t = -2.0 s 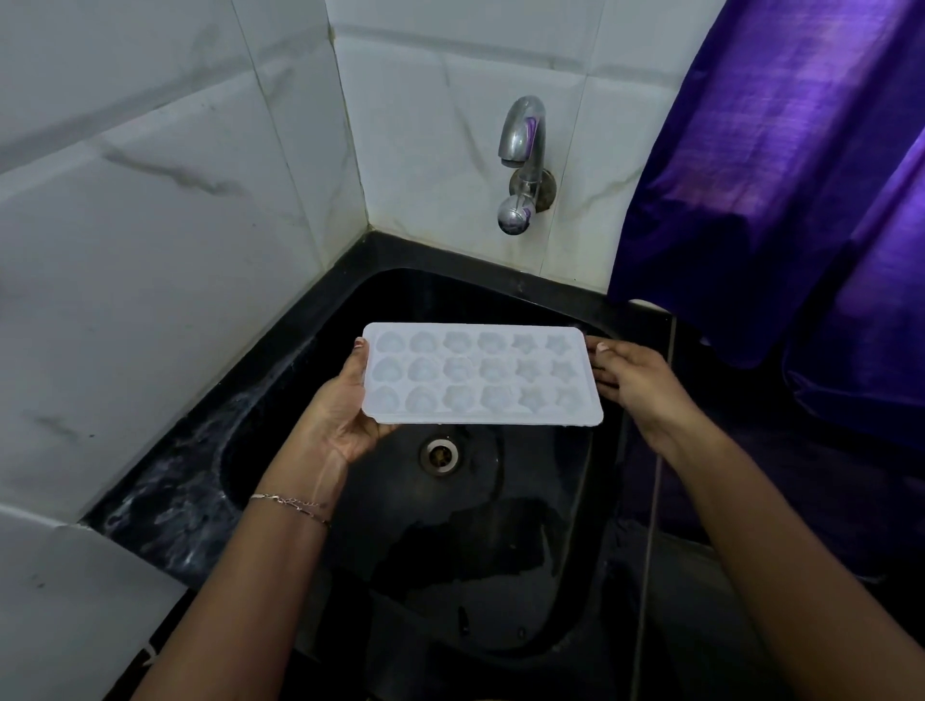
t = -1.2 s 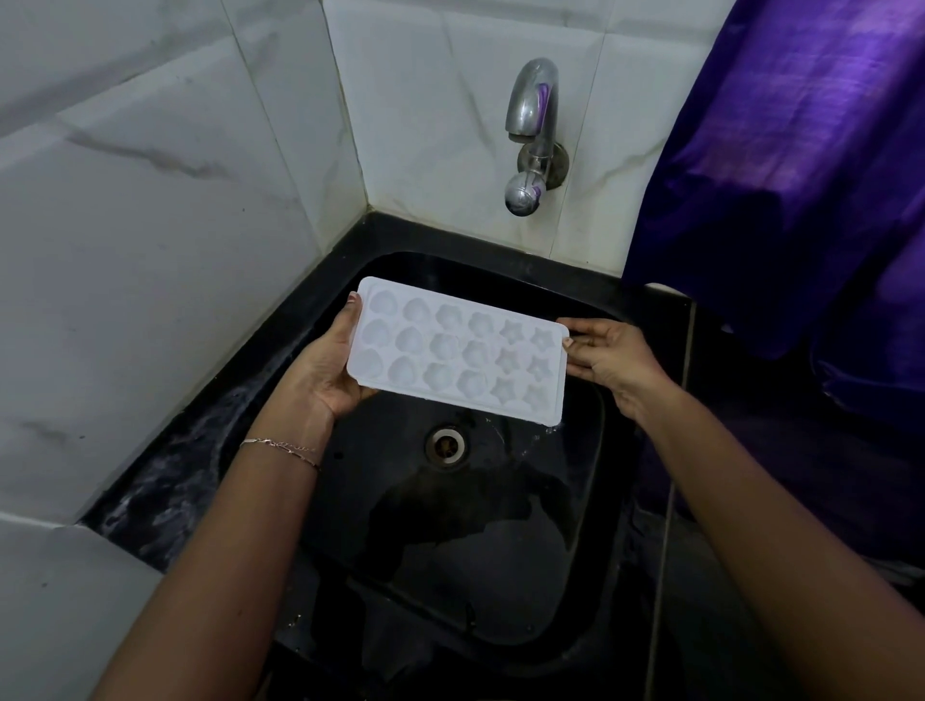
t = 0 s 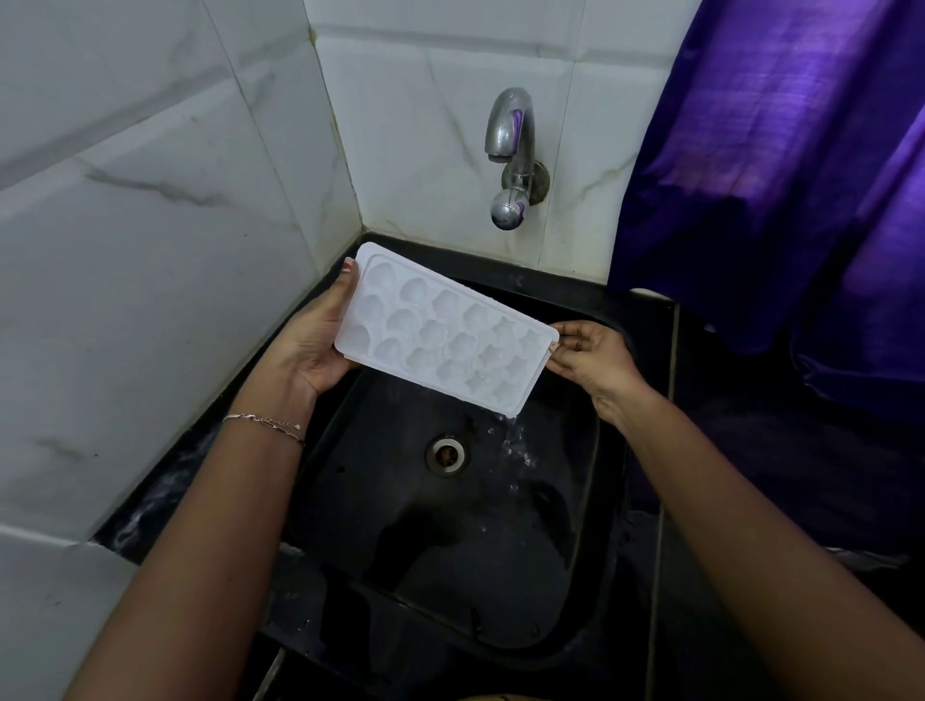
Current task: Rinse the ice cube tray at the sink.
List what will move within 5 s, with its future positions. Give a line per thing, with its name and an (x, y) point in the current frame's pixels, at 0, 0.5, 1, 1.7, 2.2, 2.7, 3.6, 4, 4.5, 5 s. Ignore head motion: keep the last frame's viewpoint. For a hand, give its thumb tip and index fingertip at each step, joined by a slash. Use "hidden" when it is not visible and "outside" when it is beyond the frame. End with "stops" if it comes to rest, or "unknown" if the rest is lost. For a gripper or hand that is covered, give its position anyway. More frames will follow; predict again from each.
white ice cube tray: (445, 331) (445, 315) (446, 311) (436, 307) (438, 304) (446, 316) (455, 331) (460, 341) (446, 317) (458, 348)
left hand: (354, 261)/(393, 280) (358, 240)/(393, 259) (366, 239)/(393, 257) (362, 245)/(384, 263) (368, 258)/(390, 248) (391, 301)/(406, 276) (401, 375)/(430, 317) (398, 395)/(431, 336) (334, 271)/(372, 274) (342, 332)/(378, 330)
right hand: (546, 348)/(546, 331) (551, 343)/(553, 327) (554, 346)/(557, 330) (549, 342)/(545, 326) (552, 331)/(548, 317) (555, 335)/(548, 328) (548, 345)/(548, 332) (558, 340)/(562, 322) (561, 314)/(564, 295) (570, 353)/(559, 343)

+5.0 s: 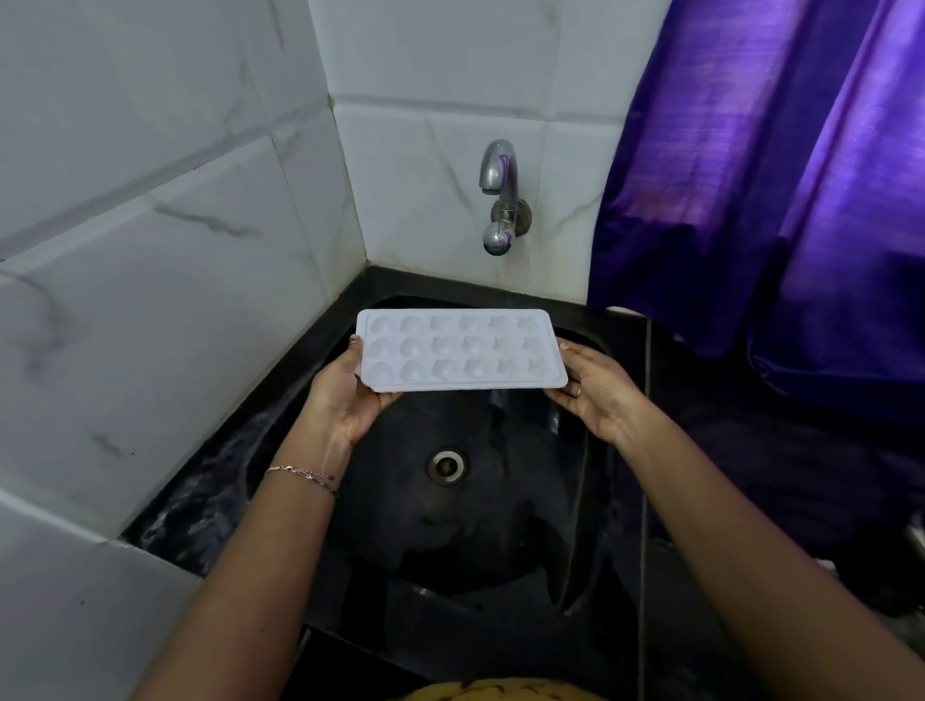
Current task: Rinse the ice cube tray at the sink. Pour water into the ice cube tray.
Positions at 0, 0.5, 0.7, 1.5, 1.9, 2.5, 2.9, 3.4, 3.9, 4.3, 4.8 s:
white ice cube tray: (460, 348) (589, 416) (665, 462) (756, 539) (757, 539) (767, 541) stops
left hand: (360, 336)/(390, 335) (499, 390)/(512, 396) (571, 428)/(583, 435) (663, 518)/(645, 495) (666, 515)/(647, 496) (672, 519)/(649, 493) (674, 520)/(657, 482) stops
right hand: (555, 350)/(545, 344) (689, 448)/(680, 440) (777, 509)/(769, 496) outside outside outside outside outside outside outside outside

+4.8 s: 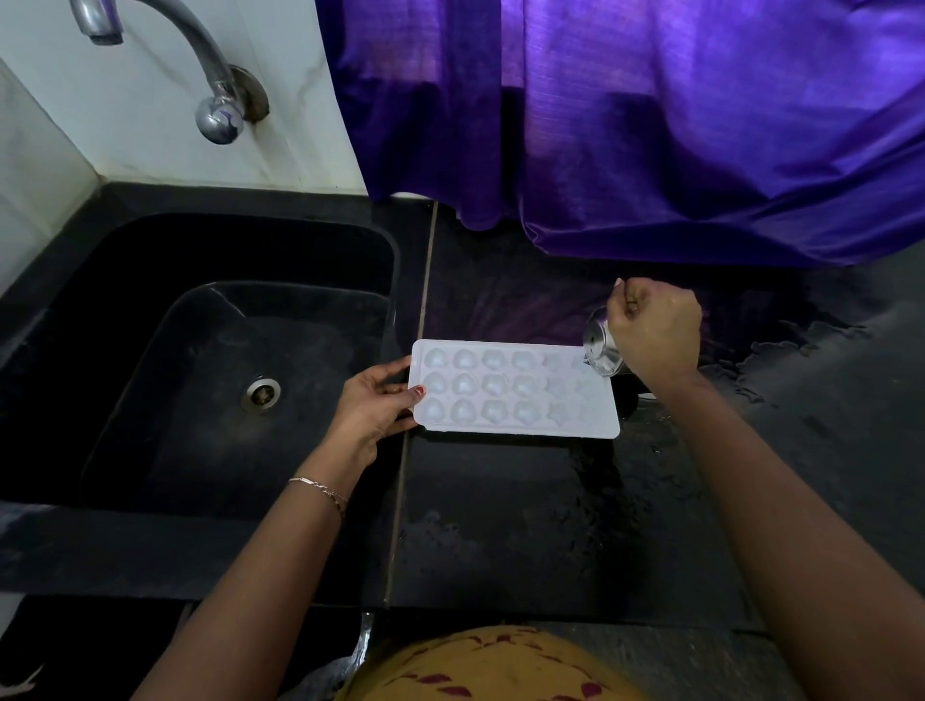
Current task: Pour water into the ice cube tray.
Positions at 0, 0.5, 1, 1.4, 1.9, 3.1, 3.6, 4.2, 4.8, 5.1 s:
small lidded steel pot with spout: (617, 344) (616, 345) (616, 341) (592, 333) (581, 338) (553, 332) (551, 334) (534, 318) (515, 333) (514, 335)
right hand: (623, 282)/(637, 318) (622, 281)/(635, 318) (636, 279)/(650, 317) (603, 269)/(616, 309) (582, 273)/(592, 313) (552, 270)/(568, 304) (547, 273)/(561, 304) (540, 254)/(558, 286) (505, 276)/(519, 302) (504, 279)/(517, 303)

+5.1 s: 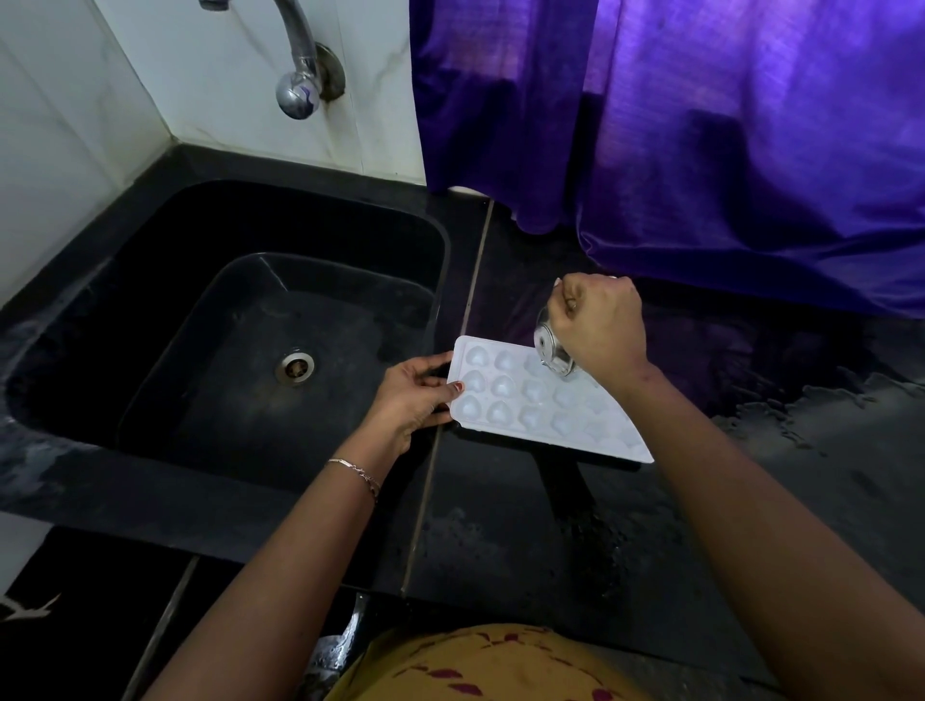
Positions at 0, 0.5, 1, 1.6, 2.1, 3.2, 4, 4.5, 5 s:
small lidded steel pot with spout: (564, 344) (579, 323) (546, 323) (537, 324) (531, 314) (505, 322) (719, 377) (693, 386) (675, 386)
right hand: (562, 286)/(574, 313) (602, 260)/(619, 291) (547, 260)/(567, 292) (535, 263)/(550, 294) (540, 244)/(561, 276) (500, 264)/(512, 292) (769, 317)/(782, 353) (712, 319)/(729, 361) (676, 324)/(687, 357)

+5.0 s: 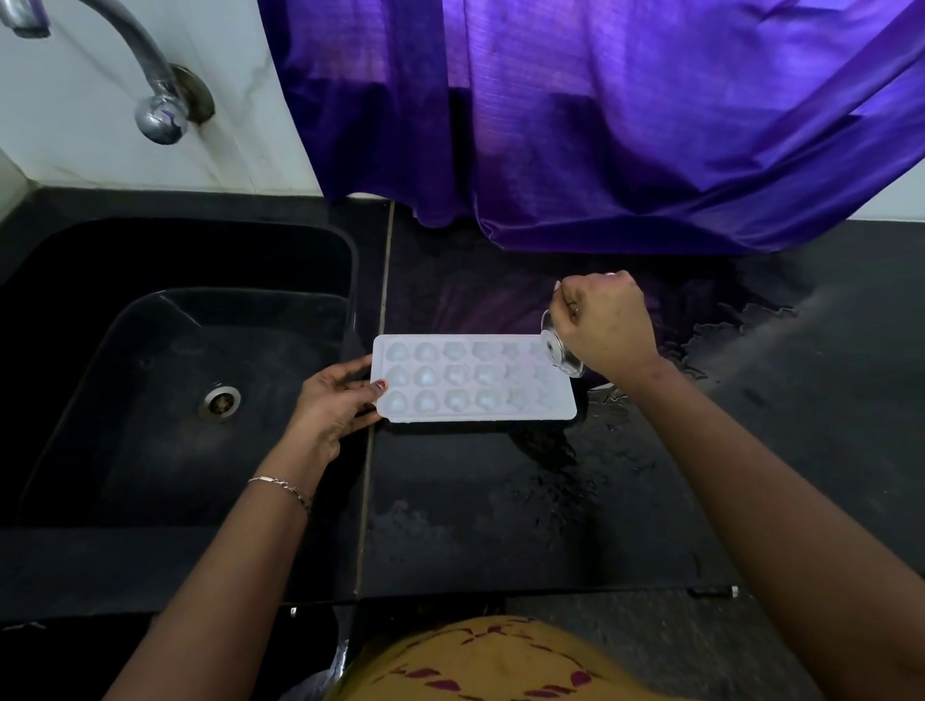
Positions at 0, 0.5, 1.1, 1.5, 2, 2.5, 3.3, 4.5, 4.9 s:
small lidded steel pot with spout: (572, 343) (568, 342) (567, 331) (538, 341) (532, 343) (551, 336) (505, 341) (500, 319) (470, 329)
right hand: (564, 287)/(576, 314) (558, 289)/(569, 316) (581, 265)/(599, 300) (528, 285)/(541, 315) (521, 303)/(530, 325) (564, 270)/(580, 305) (493, 286)/(513, 314) (494, 249)/(518, 285) (454, 274)/(475, 300)

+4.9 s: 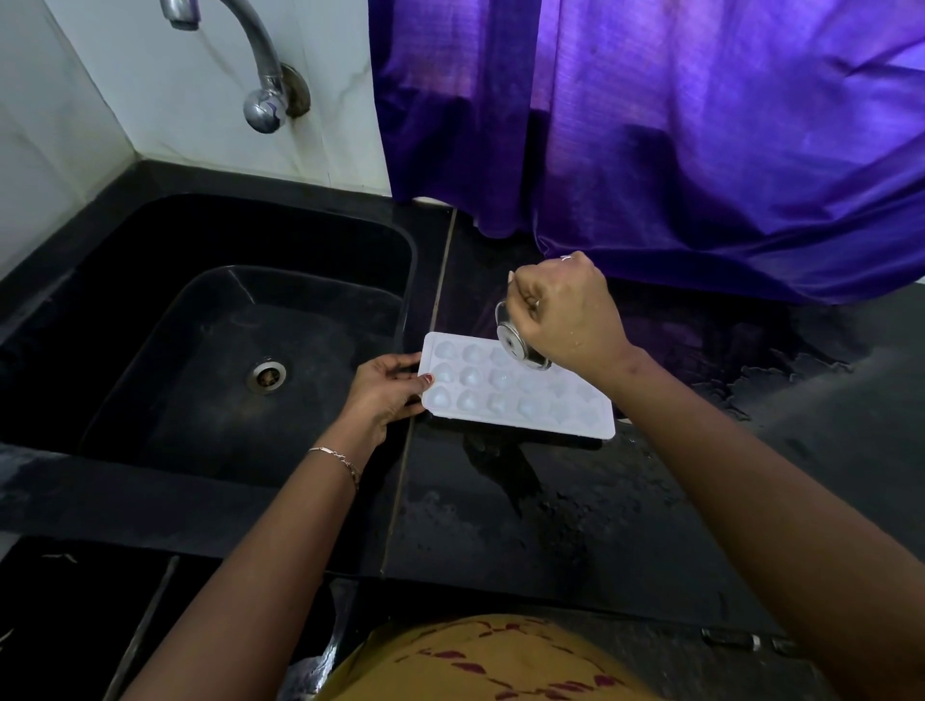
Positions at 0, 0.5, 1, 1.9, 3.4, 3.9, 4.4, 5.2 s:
small lidded steel pot with spout: (529, 334) (528, 336) (513, 352) (483, 351) (447, 355) (504, 342) (664, 413) (629, 396)
right hand: (520, 280)/(540, 307) (521, 284)/(538, 309) (498, 289)/(523, 312) (459, 305)/(470, 318) (408, 308)/(415, 320) (516, 280)/(533, 310) (711, 374)/(724, 395) (631, 353)/(641, 375)

